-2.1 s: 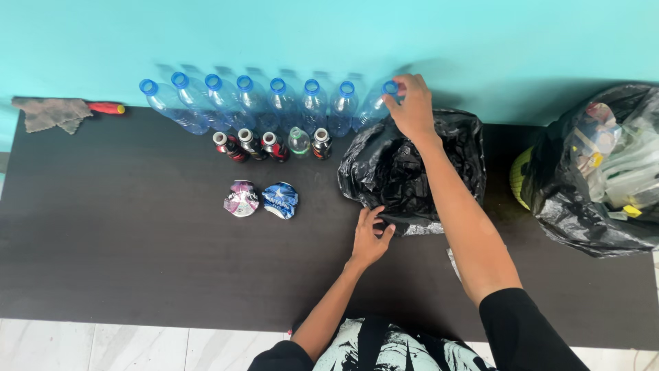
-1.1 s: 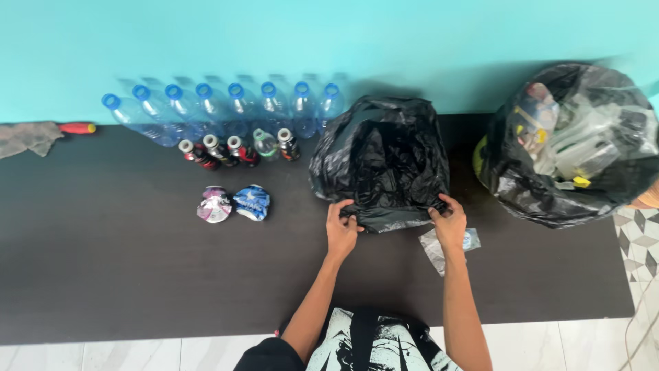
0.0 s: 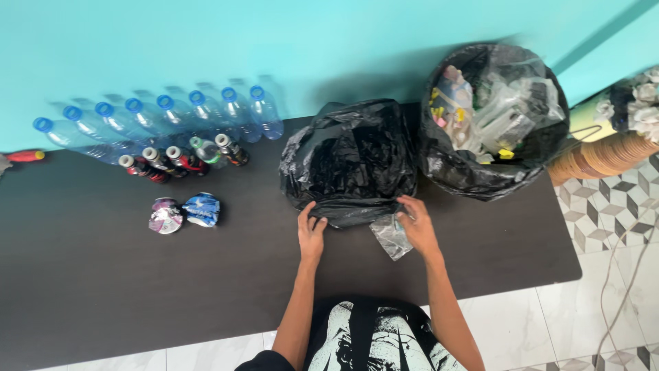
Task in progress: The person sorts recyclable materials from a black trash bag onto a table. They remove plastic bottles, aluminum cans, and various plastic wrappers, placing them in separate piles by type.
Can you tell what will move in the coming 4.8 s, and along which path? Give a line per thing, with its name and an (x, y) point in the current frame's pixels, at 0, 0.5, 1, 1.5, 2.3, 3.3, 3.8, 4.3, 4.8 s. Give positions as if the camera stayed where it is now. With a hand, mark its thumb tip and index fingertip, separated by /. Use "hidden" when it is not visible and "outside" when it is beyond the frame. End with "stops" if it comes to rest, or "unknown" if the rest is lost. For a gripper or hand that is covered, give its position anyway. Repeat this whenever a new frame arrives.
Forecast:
round bin with black liner: (492, 121) (492, 121) (492, 121) (511, 110) (500, 124) (493, 126) stops
left hand: (325, 219)/(314, 203) (340, 221)/(326, 212) (414, 201)/(406, 194) (451, 176)/(430, 168) (445, 190)/(429, 186) (450, 193)/(433, 179) (449, 192)/(432, 180) (450, 192)/(430, 179) (457, 189)/(435, 177)
right hand: (398, 215)/(399, 199) (453, 204)/(457, 195) (482, 195)/(495, 173) (484, 196)/(490, 188) (442, 144)/(450, 119) (452, 98)/(452, 91) (446, 119)/(450, 99) (438, 126)/(446, 107) (490, 93)/(507, 67)

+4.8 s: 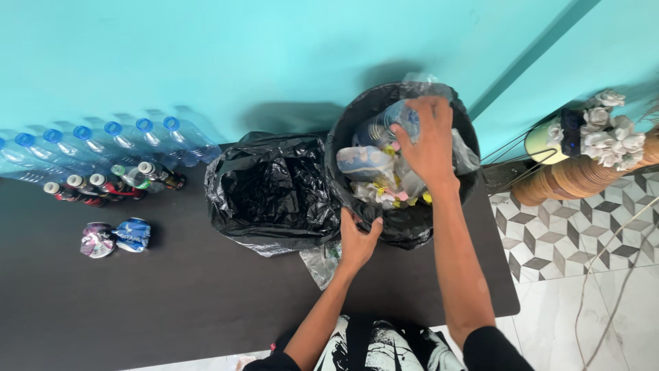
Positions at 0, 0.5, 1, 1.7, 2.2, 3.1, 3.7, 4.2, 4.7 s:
clear blue plastic bottle: (391, 124) (425, 127) (395, 127) (311, 193) (295, 188) (214, 197) (208, 163) (225, 122) (235, 130)
empty black trash bag: (273, 192) (273, 192) (273, 192) (273, 192) (273, 192) (273, 192) (273, 192) (297, 194) (289, 195)
left hand: (379, 219)/(361, 206) (381, 198)/(365, 192) (365, 206)/(348, 193) (339, 211)/(311, 188) (314, 212)/(290, 193) (236, 214)/(216, 196) (242, 195)/(199, 165) (259, 213)/(250, 198) (255, 224)/(250, 214)
right hand: (396, 129)/(408, 104) (483, 156)/(491, 147) (444, 177)/(431, 167) (353, 223)/(339, 207) (333, 222)/(314, 214) (249, 223)/(256, 198) (196, 143)/(205, 118) (232, 109)/(241, 87) (240, 122)/(246, 103)

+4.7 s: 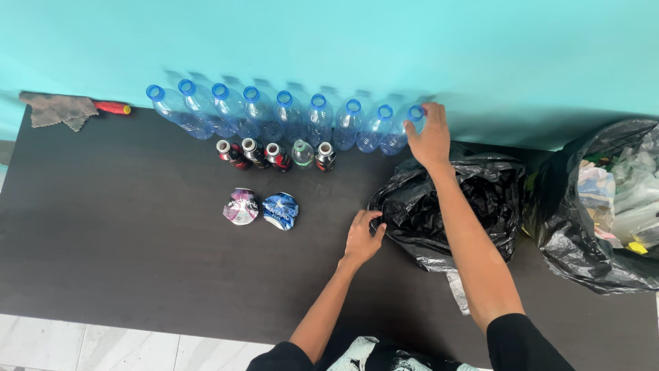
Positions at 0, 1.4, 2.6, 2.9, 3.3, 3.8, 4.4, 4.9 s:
empty black trash bag: (448, 209) (438, 198) stops
round bin with black liner: (610, 204) (610, 204) (595, 200) (594, 217) (578, 216) (584, 211) (579, 211) (576, 211)
blue and yellow printed wrapper: (596, 191) (596, 191) (596, 191) (596, 191) (616, 203) (619, 196) (625, 187) (625, 187)
left hand: (383, 225)/(380, 214) (405, 247)/(403, 245) (506, 236)/(485, 214) (499, 260)/(479, 235) (491, 263)/(468, 240) (501, 257)/(476, 233) (503, 263)/(484, 241) (497, 262)/(483, 245)
right hand: (407, 124)/(422, 108) (470, 231)/(483, 225) (518, 270)/(535, 262) (523, 259)/(522, 241) (515, 227)/(522, 202) (513, 231)/(510, 216) (535, 242)/(562, 217) (499, 235)/(503, 207)

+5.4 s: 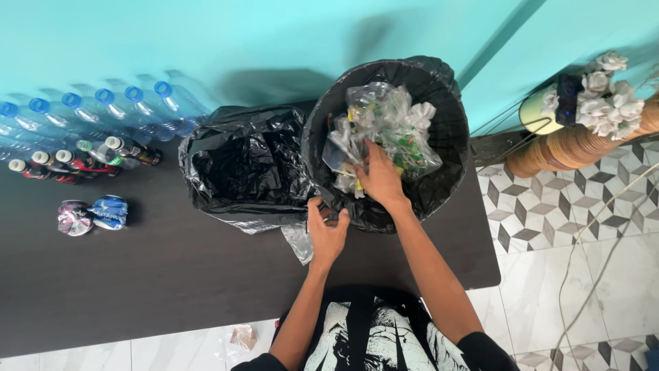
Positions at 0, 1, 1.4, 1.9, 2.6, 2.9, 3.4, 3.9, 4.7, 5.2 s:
round bin with black liner: (386, 143) (394, 131) (383, 125) stops
white wrapper with black print: hidden (389, 134) (393, 145) (394, 166) (365, 217) (321, 245) (313, 273) (317, 281) (331, 286) (331, 286)
left hand: (345, 211)/(329, 198) (344, 160)/(328, 147) (346, 158)/(322, 144) (374, 155)/(378, 128) (369, 192)/(355, 161) (341, 215)/(328, 182) (304, 254)/(295, 243) (315, 271)/(312, 252) (316, 260)/(312, 253) (328, 248)/(326, 245)
right hand: (358, 168)/(370, 140) (420, 129)/(427, 125) (429, 133)/(438, 126) (435, 136)/(425, 127) (404, 164)/(406, 141) (379, 180)/(391, 163) (368, 236)/(377, 225) (374, 251)/(380, 241) (379, 236)/(382, 233) (383, 155)/(397, 137)

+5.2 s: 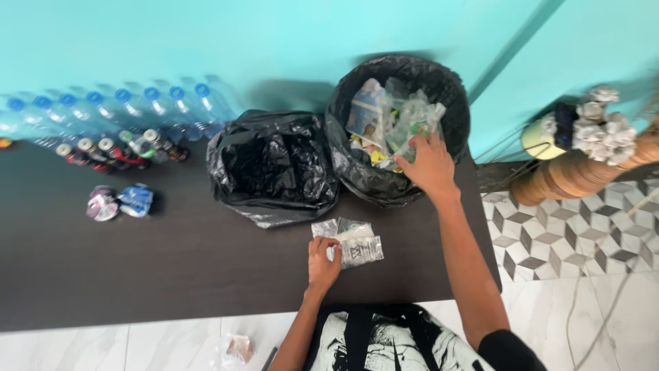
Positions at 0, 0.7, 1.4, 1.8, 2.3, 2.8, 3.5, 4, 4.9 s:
crumpled clear plastic bag: (414, 124) (414, 170) (382, 228) (369, 236) (362, 244) (362, 245) (369, 250) stops
blue and yellow printed wrapper: (369, 113) (369, 113) (369, 113) (369, 113) (369, 113) (369, 113) (369, 113) (373, 117) (389, 112)
left hand: (338, 249)/(337, 246) (362, 234)/(355, 227) (385, 239)/(385, 232) (366, 240)/(359, 228) (356, 242)/(351, 236) (345, 245)/(337, 237) (344, 230)/(340, 228) (375, 232)/(371, 229) (380, 234)/(376, 234)
right hand: (398, 161)/(413, 145) (438, 172)/(435, 172) (399, 231)/(388, 196) (375, 237)/(373, 227) (373, 237)/(376, 233) (379, 240)/(380, 233) (389, 218)/(389, 215) (390, 148)/(384, 138) (408, 152)/(405, 139)

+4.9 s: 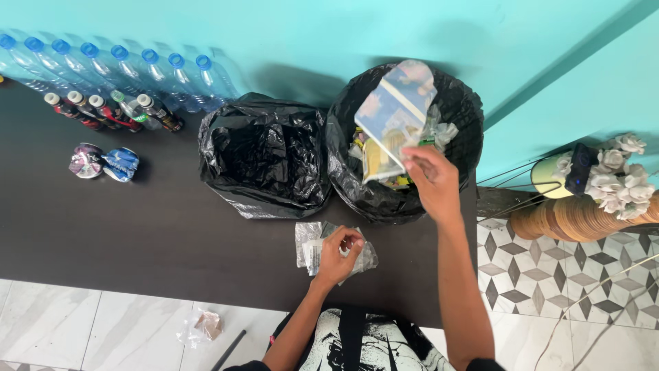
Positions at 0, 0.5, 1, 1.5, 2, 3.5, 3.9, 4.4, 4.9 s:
blue and yellow printed wrapper: (394, 118) (363, 190) (332, 221) (335, 237) (333, 241) (352, 230) stops
green Milo pouch: (418, 157) (418, 157) (418, 157) (418, 157) (418, 157) (418, 156) (416, 159) (415, 151) (443, 161)
left hand: (363, 241)/(360, 240) (333, 233)/(334, 218) (323, 245)/(318, 232) (312, 244)/(306, 234) (301, 253)/(292, 238) (331, 247)/(335, 238) (331, 250)/(330, 234) (338, 245)/(337, 239) (341, 252)/(343, 247)
right hand: (405, 163)/(404, 149) (376, 220)/(383, 213) (345, 256)/(346, 230) (336, 271)/(343, 249) (327, 278)/(336, 256) (415, 177)/(419, 161) (417, 172)/(419, 157) (424, 166)/(422, 156) (452, 183)/(464, 171)

